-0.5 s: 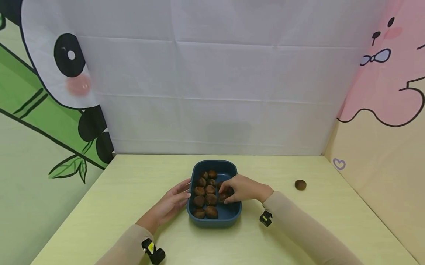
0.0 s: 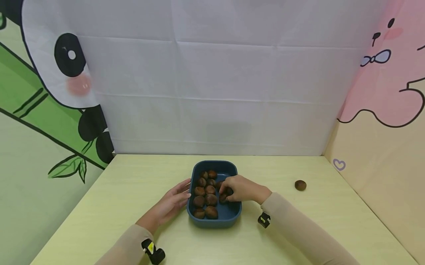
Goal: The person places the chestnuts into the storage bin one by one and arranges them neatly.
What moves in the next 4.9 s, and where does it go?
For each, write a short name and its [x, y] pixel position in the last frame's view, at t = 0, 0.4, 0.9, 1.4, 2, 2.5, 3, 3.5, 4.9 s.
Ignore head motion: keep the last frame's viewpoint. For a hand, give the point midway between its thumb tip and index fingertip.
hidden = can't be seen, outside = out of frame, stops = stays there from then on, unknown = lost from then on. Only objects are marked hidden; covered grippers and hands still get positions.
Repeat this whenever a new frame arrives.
brown chestnut: [300, 185] [300, 185] [300, 185] [300, 185] [300, 184] [299, 183] [283, 175] [256, 173] [224, 210]
right hand: [217, 196] [217, 195] [233, 176] [274, 173] [291, 184] [289, 182] [274, 175] [249, 175] [218, 210]

